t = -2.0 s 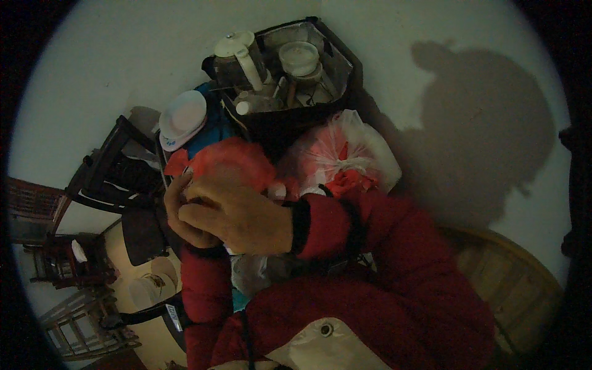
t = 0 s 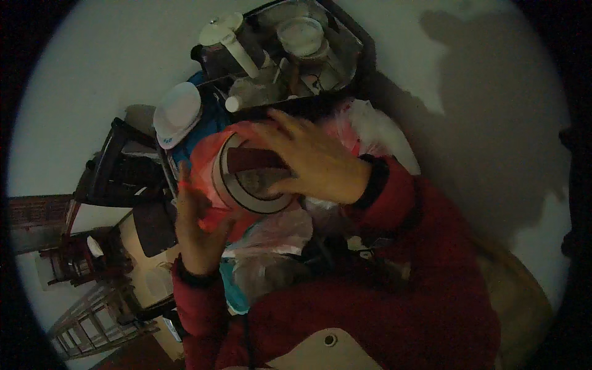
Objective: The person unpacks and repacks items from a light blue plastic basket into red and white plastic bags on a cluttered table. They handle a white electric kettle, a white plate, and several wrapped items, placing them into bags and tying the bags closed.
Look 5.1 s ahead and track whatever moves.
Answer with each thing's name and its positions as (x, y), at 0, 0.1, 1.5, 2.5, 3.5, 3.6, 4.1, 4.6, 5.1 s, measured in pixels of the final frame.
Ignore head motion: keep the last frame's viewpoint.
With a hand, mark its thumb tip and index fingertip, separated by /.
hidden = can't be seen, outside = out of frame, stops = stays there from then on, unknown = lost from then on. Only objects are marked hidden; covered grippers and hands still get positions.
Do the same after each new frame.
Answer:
red plastic carrier bag: (217, 180) (215, 181) (210, 167) (208, 168) (188, 200) (182, 199) (190, 202) (191, 214) (187, 208)
electric kettle with dark red handle: (257, 173) (258, 172) (213, 233) stops
left hand: (231, 212)/(189, 171) (228, 212)/(181, 171) (163, 222)/(170, 203) (162, 229)/(166, 210) (184, 226)/(182, 225) (183, 225)/(179, 226) (202, 234)/(189, 221) (189, 258)/(184, 248) (187, 237)/(190, 232)
right hand: (248, 193)/(230, 147) (276, 175)/(268, 132) (177, 220)/(162, 212) (185, 230)/(174, 222) (200, 225)/(194, 223) (200, 225)/(193, 218) (219, 230)/(212, 225) (225, 245)/(218, 241) (222, 232)/(193, 227)

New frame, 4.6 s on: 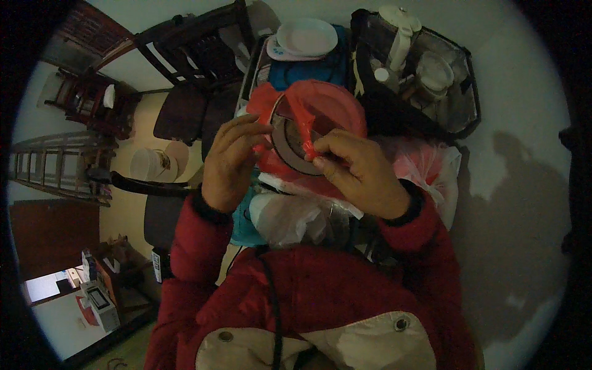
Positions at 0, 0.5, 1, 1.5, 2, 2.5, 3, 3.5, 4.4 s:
red plastic carrier bag: (313, 113) (311, 105) (318, 100) (310, 105) (331, 102) (328, 101) (326, 110) (326, 128) (321, 83)
left hand: (256, 148)/(269, 135) (287, 128)/(289, 126) (289, 137)/(291, 124) (279, 133)/(287, 118) (290, 143)/(290, 116) (279, 141)/(277, 128) (297, 164)/(288, 142) (277, 178)/(290, 183) (246, 105)/(260, 95)
right hand: (319, 161)/(315, 153) (321, 149)/(298, 124) (295, 145)/(297, 130) (303, 139)/(303, 124) (297, 128)/(304, 119) (306, 127)/(315, 120) (298, 148)/(306, 142) (358, 181)/(370, 179) (263, 112)/(263, 107)

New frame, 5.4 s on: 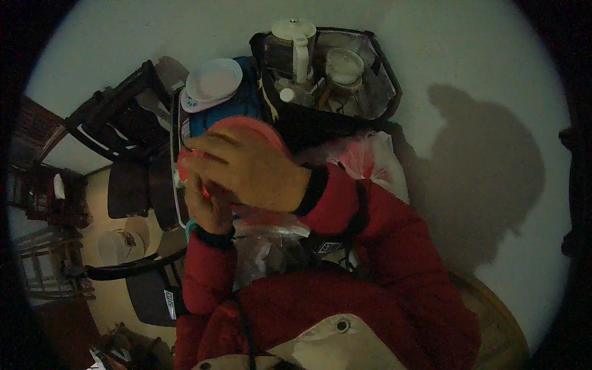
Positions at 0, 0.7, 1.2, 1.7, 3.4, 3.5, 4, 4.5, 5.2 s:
red plastic carrier bag: (240, 129) (255, 147) (244, 140) (272, 208) (241, 166) (242, 166) (221, 167) (208, 178) (238, 186)
left hand: (213, 175)/(207, 161) (235, 152)/(231, 153) (234, 158)/(233, 156) (243, 174)/(236, 170) (235, 183)/(240, 178) (239, 184)/(242, 180) (243, 197)/(225, 186) (233, 193)/(226, 186) (224, 185)/(228, 180)
right hand: (213, 186)/(201, 171) (250, 185)/(251, 179) (248, 171)/(242, 159) (240, 164)/(229, 159) (257, 177)/(244, 169) (258, 180)/(249, 171) (235, 195)/(233, 188) (218, 193)/(215, 186) (228, 167)/(223, 161)

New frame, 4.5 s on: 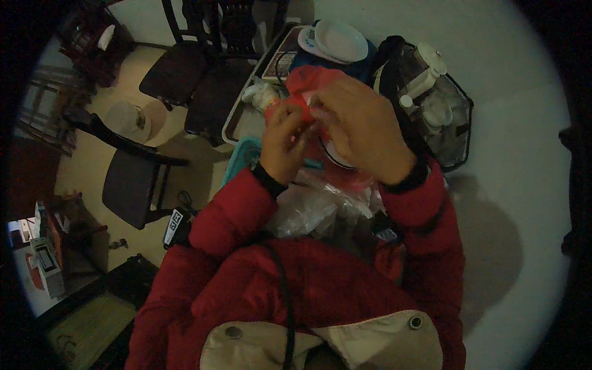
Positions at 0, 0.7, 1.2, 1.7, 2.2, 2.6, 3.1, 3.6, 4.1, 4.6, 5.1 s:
red plastic carrier bag: (310, 92) (318, 125) (335, 121) (358, 130) (350, 119) (353, 120) (351, 116) (351, 114) (353, 115) (352, 114) (339, 116)
left hand: (314, 126)/(313, 115) (307, 114)/(311, 113) (313, 122)/(311, 125) (329, 147)/(332, 145) (325, 134)/(323, 125) (315, 131)/(318, 118) (317, 142)/(317, 121) (316, 142)/(318, 117) (318, 143)/(315, 123) (319, 138)/(319, 129) (277, 129)/(274, 132)
right hand: (321, 112)/(322, 103) (323, 101)/(321, 93) (332, 152)/(332, 144) (344, 161)/(342, 151) (343, 148)/(346, 145) (334, 144)/(338, 139) (337, 138)/(332, 132) (330, 135)/(330, 128) (329, 140)/(332, 131) (332, 136)/(333, 133) (346, 141)/(351, 121)

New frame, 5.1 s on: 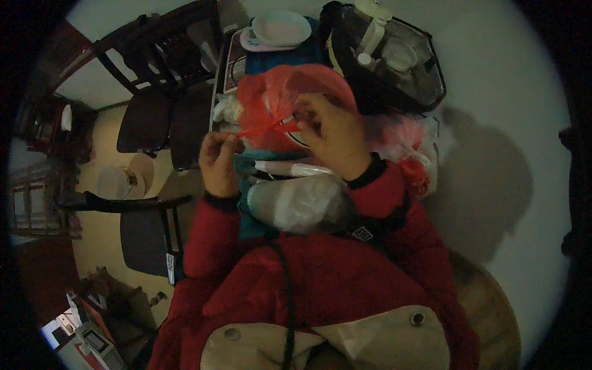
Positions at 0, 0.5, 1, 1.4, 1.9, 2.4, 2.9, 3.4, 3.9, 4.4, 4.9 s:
red plastic carrier bag: (287, 104) (307, 97) (302, 107) (307, 111) (339, 92) (448, 72) (423, 66) (400, 64) (408, 72) (395, 67) (403, 74)
electric kettle with dark red handle: (310, 116) (310, 116) (310, 116) (333, 112) (363, 89) (466, 80) (442, 75) (412, 61) (426, 77) (406, 64) (417, 79)
left hand: (236, 138)/(235, 141) (246, 143)/(249, 145) (249, 159)/(250, 161) (263, 170)/(263, 170) (276, 181)/(275, 178) (276, 182)/(275, 180) (275, 183)/(272, 182) (275, 180)/(274, 179) (277, 179)/(275, 178) (277, 179)/(275, 176) (391, 98)/(384, 77)
right hand: (302, 124)/(298, 104) (287, 131)/(288, 124) (318, 122)/(316, 117) (325, 113)/(328, 109) (363, 39)/(365, 35) (501, 16)/(501, 25) (467, 36)/(471, 40) (404, 18)/(406, 18) (419, 44)/(422, 40) (393, 22)/(402, 24) (406, 42)/(410, 36)

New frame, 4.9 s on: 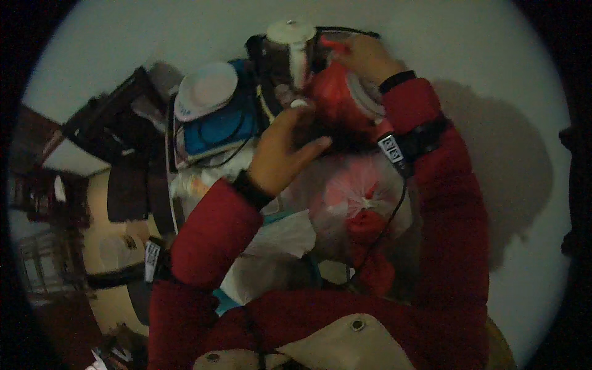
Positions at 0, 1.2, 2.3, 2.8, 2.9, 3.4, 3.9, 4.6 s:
red plastic carrier bag: (344, 94) (364, 89) (369, 89) (358, 97) stops
electric kettle with dark red handle: (363, 94) (361, 91) (368, 92) (370, 98) (370, 99) (374, 111) stops
crumpled red plastic bag: (370, 248) (370, 248) (370, 248) (370, 248) (370, 248) (370, 258) (370, 241) (362, 236)
left hand: (319, 144)/(307, 117) (350, 70)/(344, 61) (355, 68)/(342, 52) (287, 217)/(293, 193) (273, 230)/(279, 206) (256, 253)/(262, 229) (332, 261)/(336, 235) (360, 232)/(357, 215)
right hand: (336, 53)/(340, 44) (369, 129)/(389, 113) (369, 118)/(390, 104) (396, 352)/(395, 315) outside/(371, 351) (384, 267)/(391, 255) (396, 226)/(398, 222) (380, 249)/(382, 249)

